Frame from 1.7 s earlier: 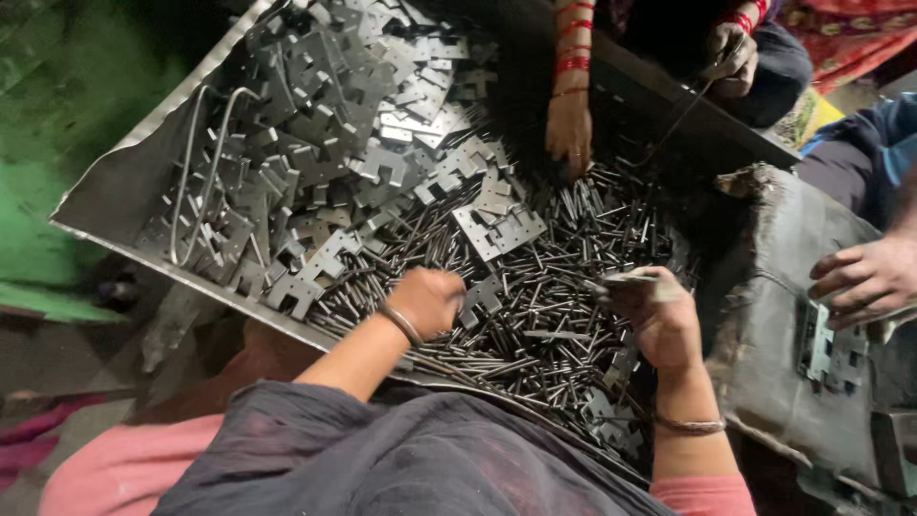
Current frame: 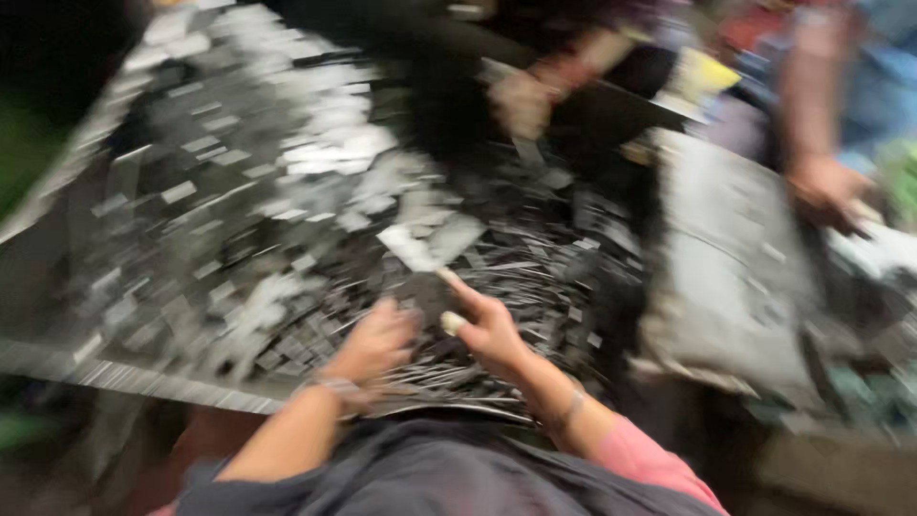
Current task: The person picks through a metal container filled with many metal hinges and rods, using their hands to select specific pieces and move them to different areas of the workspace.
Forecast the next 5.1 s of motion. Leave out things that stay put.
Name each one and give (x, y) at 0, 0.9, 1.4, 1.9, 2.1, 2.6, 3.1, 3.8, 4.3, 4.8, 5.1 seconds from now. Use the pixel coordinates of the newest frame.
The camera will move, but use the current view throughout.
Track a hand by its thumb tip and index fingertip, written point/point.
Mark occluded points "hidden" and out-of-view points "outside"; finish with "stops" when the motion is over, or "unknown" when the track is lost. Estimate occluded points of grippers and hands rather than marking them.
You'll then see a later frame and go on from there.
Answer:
flat gray hinge leaf: (430, 298) (732, 275) stops
shiny hinge leaf with bent tabs: (418, 301) (722, 274) stops
flat gray hinge leaf: (425, 305) (425, 305) (432, 319) (485, 298) (508, 287) (434, 317) (788, 288) (774, 293) stops
shiny hinge leaf with bent tabs: hidden hidden (377, 276) (364, 272) (267, 251) (437, 307) (781, 287) (766, 285) stops
brownish hinge leaf with bent tabs: hidden (293, 321) (293, 321) (293, 321) (293, 321) (293, 321) (305, 315) (322, 307) (310, 313) (326, 346) (329, 345)
dark flat hinge leaf: hidden hidden hidden hidden hidden hidden hidden (557, 369) (576, 363) (594, 330) (514, 286)
flat gray hinge leaf: hidden hidden hidden hidden hidden hidden hidden hidden hidden (559, 352) (406, 310)
flat gray hinge leaf: hidden hidden hidden hidden hidden hidden hidden hidden hidden (571, 381) (456, 339)
left hand: (407, 322)/(419, 300) (313, 277)/(310, 249) (370, 272)/(373, 258) (357, 273)/(357, 271) (304, 252)/(315, 247) (414, 312)/(429, 304) (327, 340)/(311, 301) (319, 308)/(322, 299) (300, 317)/(318, 288) (311, 340)/(318, 338) (314, 342)/(316, 340)
right hand: (448, 317)/(444, 270) (504, 293)/(490, 269) (463, 325)/(437, 299) (499, 316)/(493, 298) (510, 298)/(502, 277) (453, 343)/(444, 303) (786, 300)/(798, 275) (548, 396)/(586, 362) (576, 387)/(587, 361) (581, 358)/(579, 347) (501, 308)/(504, 304)

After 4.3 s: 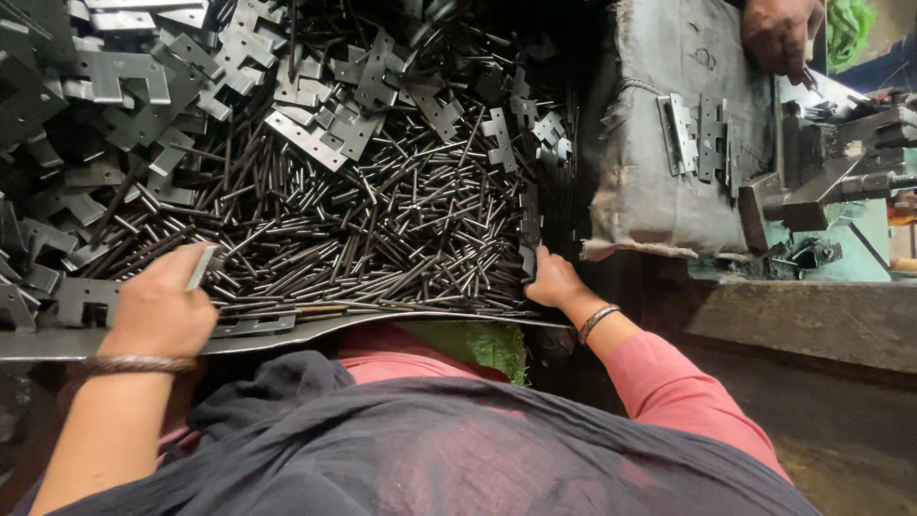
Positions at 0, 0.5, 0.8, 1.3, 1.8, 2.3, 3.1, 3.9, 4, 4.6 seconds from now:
brownish hinge leaf with bent tabs: (202, 268) (242, 298) (246, 297) (165, 271) (143, 304) (204, 314) (292, 195) (710, 147) (682, 146) (682, 173)
dark flat hinge leaf: (530, 261) (550, 229) (458, 197) (377, 207) (314, 216) (354, 242) (316, 227) (717, 153) (690, 151) (688, 176)
flat gray hinge leaf: hidden (513, 256) (329, 243) stops
flat gray hinge leaf: hidden (527, 280) (394, 268) stops
left hand: (194, 272)/(208, 232) (222, 292)/(232, 287) (227, 293)/(231, 290) (157, 229)/(184, 225) (163, 256)/(170, 235) (244, 258)/(247, 235) (284, 186)/(222, 139) (246, 247)/(275, 216) (170, 239)/(212, 207) (252, 251)/(248, 245)
right hand: (531, 283)/(540, 254) (536, 257)/(533, 246) (446, 219)/(448, 214) (408, 191)/(403, 177) (345, 219)/(334, 183) (402, 225)/(377, 196) (373, 199)/(340, 152) (679, 164)/(699, 125) (636, 156)/(652, 119) (362, 216)/(343, 180)

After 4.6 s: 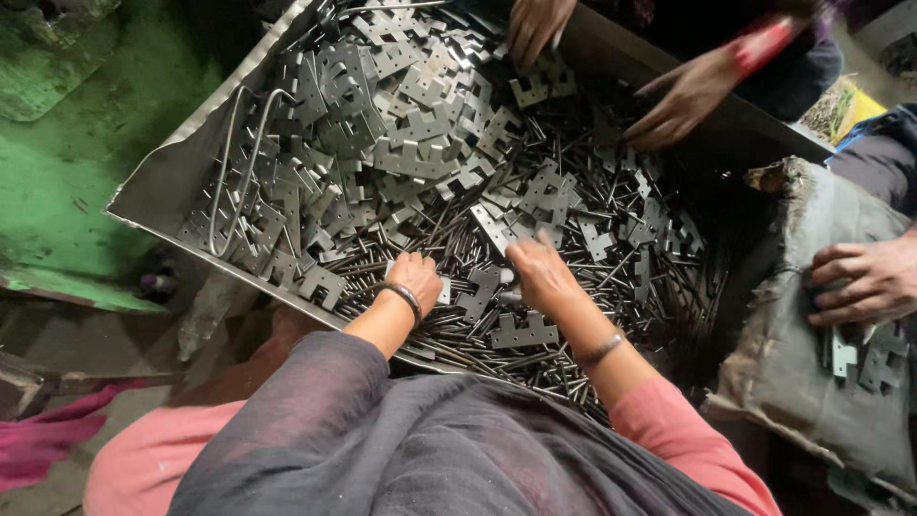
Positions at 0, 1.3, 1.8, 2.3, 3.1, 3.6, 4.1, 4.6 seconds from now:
flat gray hinge leaf: (524, 333) (524, 333) (524, 333) (548, 314) (474, 297) (644, 306) (793, 312) (846, 359)
flat gray hinge leaf: (519, 255) (641, 309) (780, 301) (851, 329) hidden hidden hidden hidden
shiny hinge leaf with bent tabs: (436, 288) (633, 292) (771, 297) (839, 326) hidden hidden hidden hidden
shiny hinge leaf with bent tabs: hidden (351, 203) (394, 276) (420, 295) (459, 299) (642, 293) (786, 307) (835, 356)
shiny hinge leaf with bent tabs: hidden hidden hidden hidden hidden hidden (453, 281) (449, 308)
left hand: (425, 287)/(422, 283) (357, 245)/(351, 234) (378, 252)/(395, 259) (409, 288)/(406, 289) (444, 261)/(475, 266) (371, 237)/(378, 220) (439, 258)/(448, 264) (437, 319)/(431, 309)
right hand: (516, 289)/(513, 258) (633, 321)/(622, 291) (740, 307)/(750, 297) (557, 347)/(542, 330) (481, 299)/(486, 247) (652, 312)/(642, 284) (753, 315)/(764, 303) (584, 319)/(584, 311)

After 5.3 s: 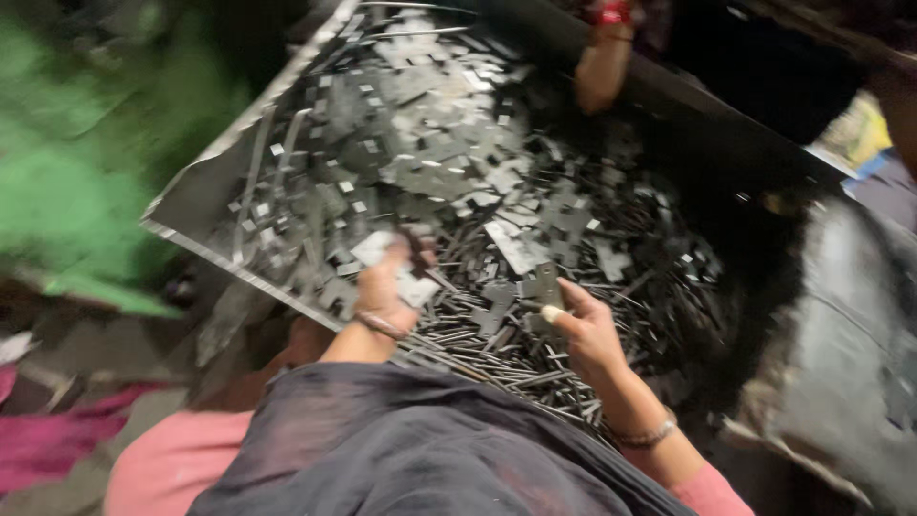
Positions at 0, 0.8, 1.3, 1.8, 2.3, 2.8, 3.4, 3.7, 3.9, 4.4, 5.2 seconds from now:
flat gray hinge leaf: (494, 307) (494, 307) (494, 307) (494, 307) (491, 328) (600, 345) (563, 310) (476, 320) (501, 307) (864, 354) (849, 377)
shiny hinge leaf with bent tabs: (396, 268) (590, 329) (872, 352) (829, 367) (829, 367) (829, 367) (829, 367) hidden hidden hidden hidden
flat gray hinge leaf: (546, 295) (601, 334) (881, 361) (842, 375) (842, 375) (842, 375) (842, 375) hidden hidden hidden hidden
shiny hinge leaf with bent tabs: hidden hidden hidden (408, 291) (350, 243) (447, 291) (395, 271) (463, 317) (492, 307) (857, 350) (836, 373)
shiny hinge leaf with bent tabs: hidden hidden hidden hidden hidden (384, 272) (384, 272) (384, 272) (384, 272) (405, 286) (478, 299)
left hand: (411, 241)/(417, 236) (354, 247)/(332, 196) (374, 286)/(374, 265) (417, 336)/(417, 313) (385, 237)/(389, 231) (468, 335)/(465, 324) (405, 242)/(418, 240) (462, 287)/(499, 296) (492, 301)/(510, 311) (410, 325)/(413, 308) (487, 307)/(482, 300)
right hand: (548, 311)/(545, 280) (606, 328)/(593, 291) (827, 383)/(844, 366) (544, 295)/(538, 264) (518, 332)/(504, 319) (606, 348)/(610, 329) (583, 305)/(580, 273) (508, 319)/(502, 288) (520, 335)/(514, 301) (845, 379)/(899, 342) (553, 245)/(555, 230)

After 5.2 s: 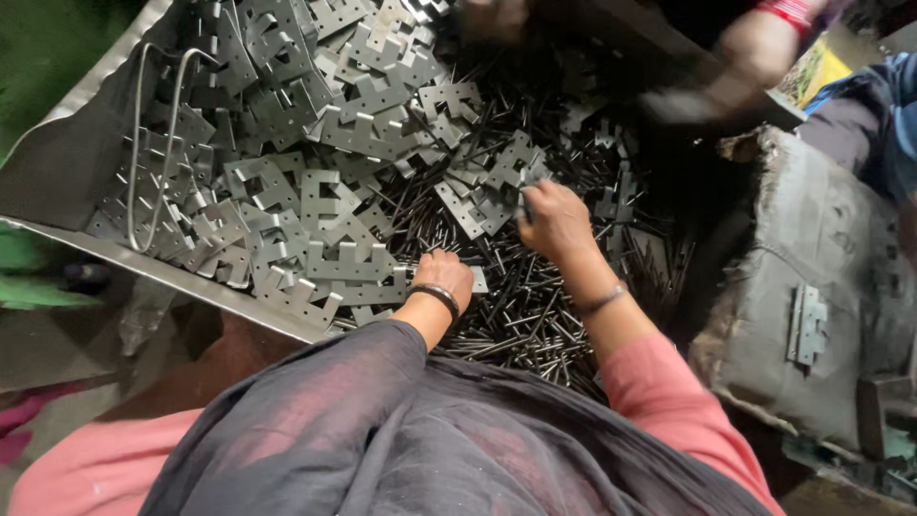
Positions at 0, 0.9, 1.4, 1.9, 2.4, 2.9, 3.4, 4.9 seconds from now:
shiny hinge leaf with bent tabs: (456, 278) (400, 268) (407, 310) (533, 332) (900, 358) (841, 329) stops
flat gray hinge leaf: (526, 205) (521, 340) (476, 332) (546, 348) (900, 362) (846, 331) stops
shiny hinge leaf with bent tabs: hidden hidden hidden hidden (378, 259) (408, 231) (515, 292) hidden
flat gray hinge leaf: hidden hidden hidden hidden hidden (629, 250) (619, 311) hidden
left hand: (463, 284)/(456, 277) (385, 225)/(407, 221) (453, 286)/(455, 262) (451, 306)/(440, 268) (373, 287)/(365, 256) (405, 244)/(419, 235) (507, 283)/(514, 276) (358, 232)/(351, 215)
right hand: (528, 216)/(529, 200) (548, 281)/(533, 251) (500, 283)/(503, 237) (561, 293)/(547, 262) (805, 336)/(825, 316) (614, 261)/(633, 244) (621, 303)/(621, 272) (610, 393)/(603, 333)

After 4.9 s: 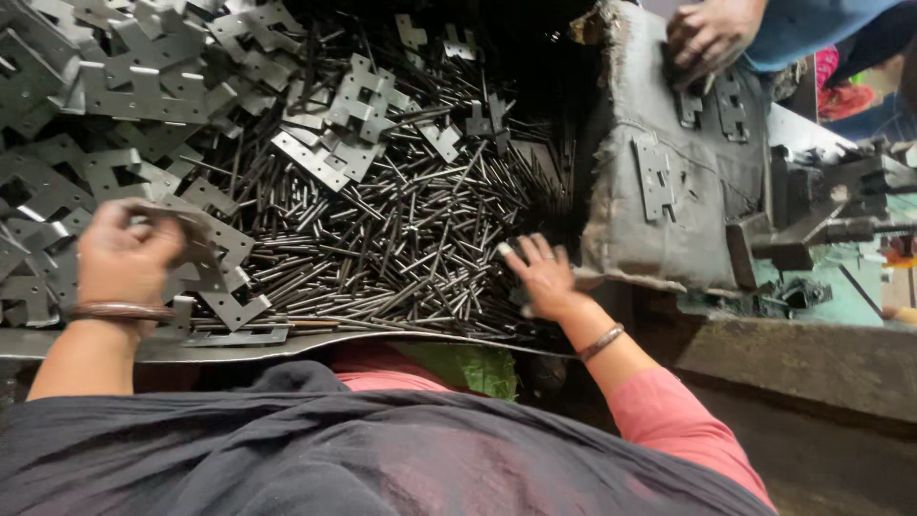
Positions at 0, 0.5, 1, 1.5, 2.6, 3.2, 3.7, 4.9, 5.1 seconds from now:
shiny hinge leaf with bent tabs: (160, 222) (264, 286) (219, 285) (221, 256) (265, 242) (201, 274) (397, 194) (677, 190) (677, 190)
dark flat hinge leaf: hidden (523, 263) (502, 285) (447, 230) (424, 210) (378, 227) (417, 211) (687, 192) (687, 192)
shiny hinge leaf with bent tabs: hidden hidden hidden hidden hidden hidden hidden (135, 216) (274, 231)
left hand: (173, 225)/(156, 206) (267, 300)/(252, 276) (291, 337)/(266, 318) (248, 295)/(248, 291) (256, 257)/(252, 243) (197, 231)/(220, 215) (352, 271)/(347, 229) (199, 246)/(161, 146) (262, 249)/(268, 237)
right hand: (519, 307)/(498, 252) (531, 277)/(529, 239) (510, 301)/(509, 269) (436, 231)/(425, 210) (439, 236)/(432, 213) (387, 240)/(376, 202) (452, 225)/(427, 189) (437, 258)/(432, 228) (468, 224)/(454, 189)

